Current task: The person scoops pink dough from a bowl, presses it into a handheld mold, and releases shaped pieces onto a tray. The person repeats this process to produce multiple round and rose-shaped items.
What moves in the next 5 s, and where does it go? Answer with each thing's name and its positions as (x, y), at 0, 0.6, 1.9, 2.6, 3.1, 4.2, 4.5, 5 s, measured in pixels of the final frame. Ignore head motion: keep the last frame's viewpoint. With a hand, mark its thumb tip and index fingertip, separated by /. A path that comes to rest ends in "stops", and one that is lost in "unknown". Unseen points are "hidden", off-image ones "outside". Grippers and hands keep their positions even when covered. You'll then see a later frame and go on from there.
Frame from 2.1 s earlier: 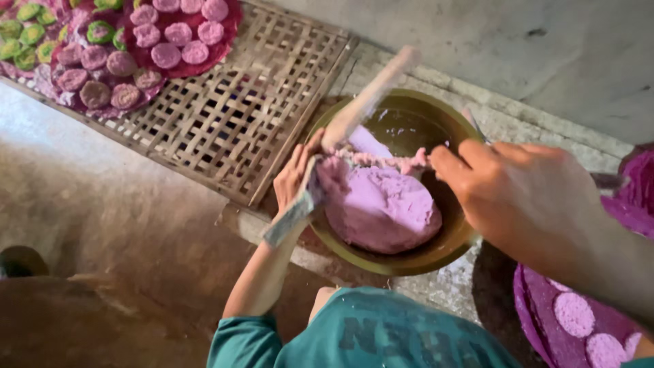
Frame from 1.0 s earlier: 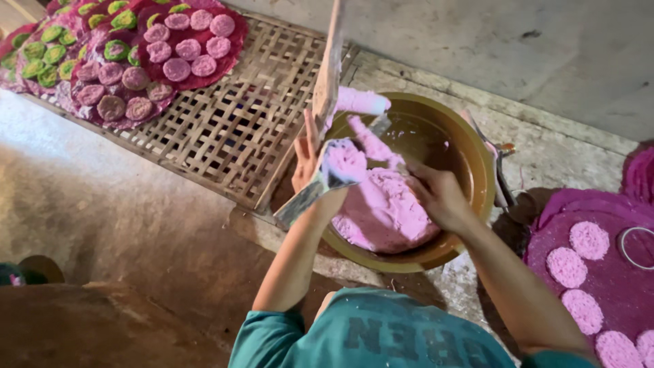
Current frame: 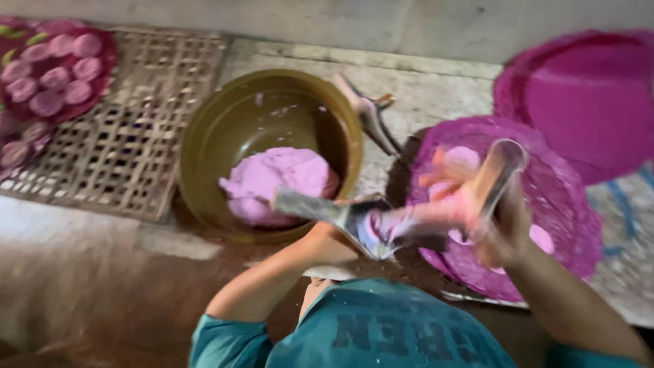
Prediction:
wooden dough press with brass nozzle: (409, 220) (485, 237) (533, 227) (460, 219) (434, 193) (438, 188) (437, 183) (557, 224)
metal ring mold: (492, 162) (492, 162) (418, 200) (413, 209) (413, 209) (413, 209) (413, 209) (422, 211)
left hand: (388, 246)/(393, 219) (473, 270)/(489, 252) (406, 217)/(411, 214) (408, 138)/(437, 138) (380, 139)/(390, 144) (394, 127)/(403, 135) (395, 123)/(410, 127) (415, 230)/(428, 181)
right hand: (469, 228)/(473, 164) (534, 309)/(493, 260) (505, 281)/(495, 248) (502, 246)/(473, 271) (462, 207)/(465, 254) (465, 207)/(465, 241) (465, 206)/(462, 233) (598, 270)/(535, 245)

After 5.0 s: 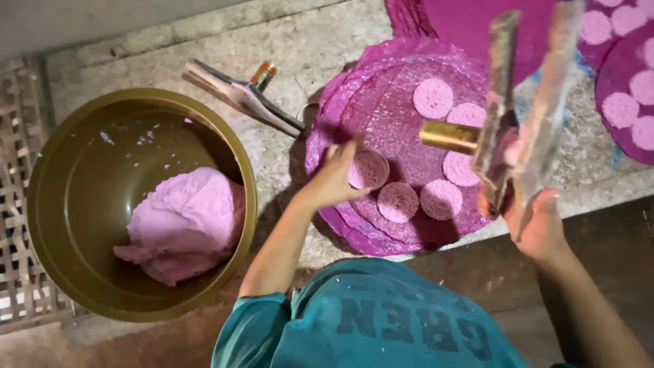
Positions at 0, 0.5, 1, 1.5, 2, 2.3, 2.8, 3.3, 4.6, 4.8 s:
wooden dough press with brass nozzle: (508, 145) (537, 158) (429, 130) (426, 132) (420, 139) (425, 128) (441, 119) (509, 123) (349, 358) outside
metal ring mold: (368, 170) (407, 150) (406, 155) (406, 155) (406, 155) (406, 155) (405, 151) (413, 146) (371, 107) (371, 107)
left hand: (369, 192)/(361, 133) (407, 174)/(410, 114) (353, 72)/(368, 86) (359, 83)/(366, 98) (358, 81)/(364, 97) (365, 67)/(368, 82) (375, 114)/(397, 131) (411, 163)/(401, 108) (314, 356)/(334, 328) (229, 364)/(245, 339)
right hand: (562, 194)/(491, 171) (588, 213)/(511, 199) (465, 139)/(477, 178) (458, 141)/(470, 160) (450, 145)/(457, 165) (457, 133)/(455, 147) (479, 136)/(478, 161) (533, 163)/(497, 185) outside/(380, 351) outside

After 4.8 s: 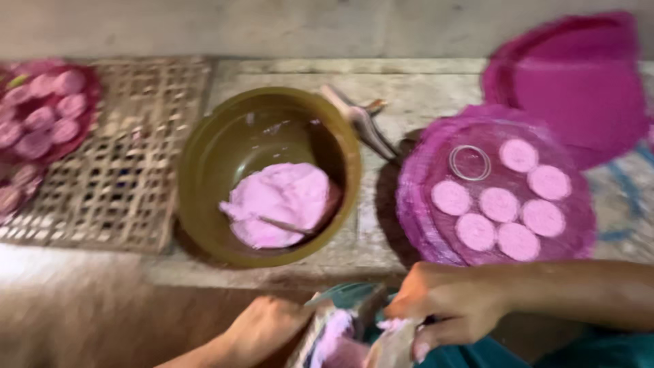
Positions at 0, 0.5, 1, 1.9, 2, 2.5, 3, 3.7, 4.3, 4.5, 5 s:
wooden dough press with brass nozzle: (353, 342) (195, 198) (154, 212) (191, 207) (207, 201) (203, 211) (178, 220) (183, 203) (142, 192) (144, 182) (140, 162)
thin dough scraping knife: (278, 223) (278, 223) (251, 177) (255, 195) (243, 190) (213, 219) (201, 225) (184, 223) (198, 205) (224, 223) (244, 211)
left hand: (317, 305)/(333, 290) (206, 243)/(217, 234) (173, 219)/(149, 203) (200, 216)/(175, 187) (215, 225)/(195, 187) (219, 228)/(207, 196) (192, 225)/(164, 193) (185, 214)/(163, 180) (148, 196)/(118, 186) (158, 196)/(132, 181) (161, 179)/(117, 160)
right hand: (421, 361)/(403, 329) (248, 170)/(225, 136) (266, 180)/(270, 177) (270, 187)/(270, 187) (264, 188)/(261, 182) (256, 220)/(246, 212) (238, 227)/(234, 218) (214, 226)/(205, 217) (223, 220)/(194, 195) (248, 235)/(229, 217) (260, 221)/(249, 208)

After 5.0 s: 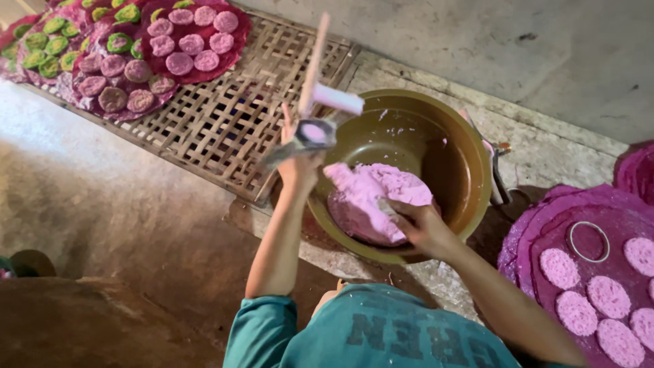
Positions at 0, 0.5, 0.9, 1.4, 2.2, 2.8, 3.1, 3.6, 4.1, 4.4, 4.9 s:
wooden dough press with brass nozzle: (312, 121) (554, 243) outside outside outside outside (636, 285) (615, 238) (615, 229) (602, 222) (607, 228)
metal ring mold: (589, 241) (589, 241) (589, 241) (589, 241) (589, 241) (556, 255) (561, 250) stops
thin dough scraping knife: (380, 202) (403, 197) (424, 192) stops
magenta mesh sheet with pink dough rounds: (603, 286) (603, 286) (603, 286) (603, 286) (605, 290) (609, 272) stops
left hand: (320, 142)/(294, 111) (477, 274)/(495, 248) (600, 349)/(600, 328) (598, 295)/(616, 264) (524, 280)/(535, 225) (547, 275)/(557, 220) (579, 194)/(632, 214) (548, 172)/(556, 181) (541, 172)/(555, 181) (542, 164)/(551, 172) (544, 164)/(557, 178)
right hand: (393, 219)/(385, 202) (625, 217)/(547, 176) outside outside/(624, 360) outside/(626, 343) outside/(604, 342) outside/(575, 356) (627, 288)/(598, 321) (622, 270)/(613, 309) (603, 265)/(584, 297) (614, 270)/(597, 306)

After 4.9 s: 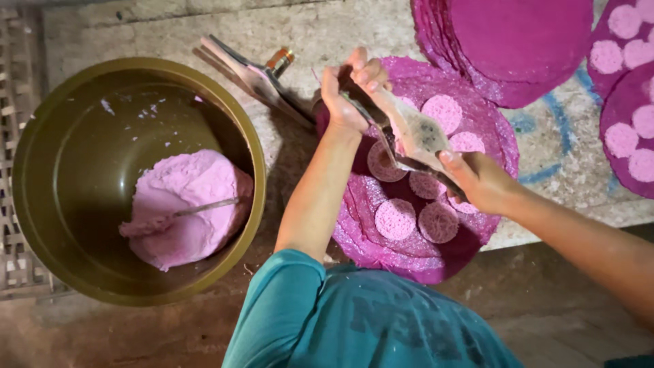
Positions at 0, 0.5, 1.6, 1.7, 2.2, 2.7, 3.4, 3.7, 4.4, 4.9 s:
wooden dough press with brass nozzle: (409, 133) (458, 123) (579, 168) (557, 160) outside outside stops
metal ring mold: (388, 160) (388, 160) (368, 117) (349, 142) (304, 219) (334, 204) stops
magenta mesh sheet with pink dough rounds: (422, 176) (422, 176) (422, 176) (422, 176) (422, 176) (501, 162) (529, 182) outside outside outside
left hand: (332, 64)/(355, 72) (382, 149)/(391, 91) (379, 153)/(353, 80) (363, 181)/(341, 111) (326, 241)/(295, 208) (384, 167)/(374, 142) (382, 138)/(388, 114) (437, 122)/(446, 84) (546, 74)/(563, 40) (314, 183)/(307, 168)
right hand: (448, 152)/(452, 186) (502, 181)/(448, 165) (574, 238)/(518, 205) (567, 227)/(513, 204) (529, 16)/outside (536, 112)/(545, 103) (526, 111)/(533, 108) (590, 101)/(595, 97) outside (391, 30)/(391, 9)

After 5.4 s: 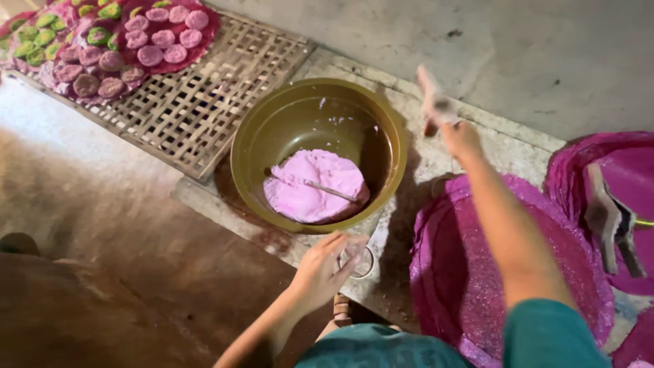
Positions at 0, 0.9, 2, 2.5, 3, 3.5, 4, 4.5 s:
second wooden dough press with brass nozzle: (437, 105) outside (200, 145) (218, 156) (229, 151) (218, 153) (198, 131) (197, 112)
thin dough scraping knife: (319, 187) (319, 187) (268, 191) (286, 184) (237, 170) (233, 171) (246, 163) (256, 181)
left hand: (355, 262)/(360, 242) (321, 361)/(338, 348) (217, 153)/(204, 129) (229, 179)/(223, 137) (232, 160)/(238, 153) (221, 162)/(229, 138) (213, 151)/(199, 115) (207, 126)/(180, 90)
right hand: (440, 123)/(446, 128) outside (268, 198)/(270, 195) (295, 188)/(297, 191) (247, 180)/(246, 174) (242, 181)/(244, 175) (254, 179)/(254, 165) (263, 189)/(264, 176)

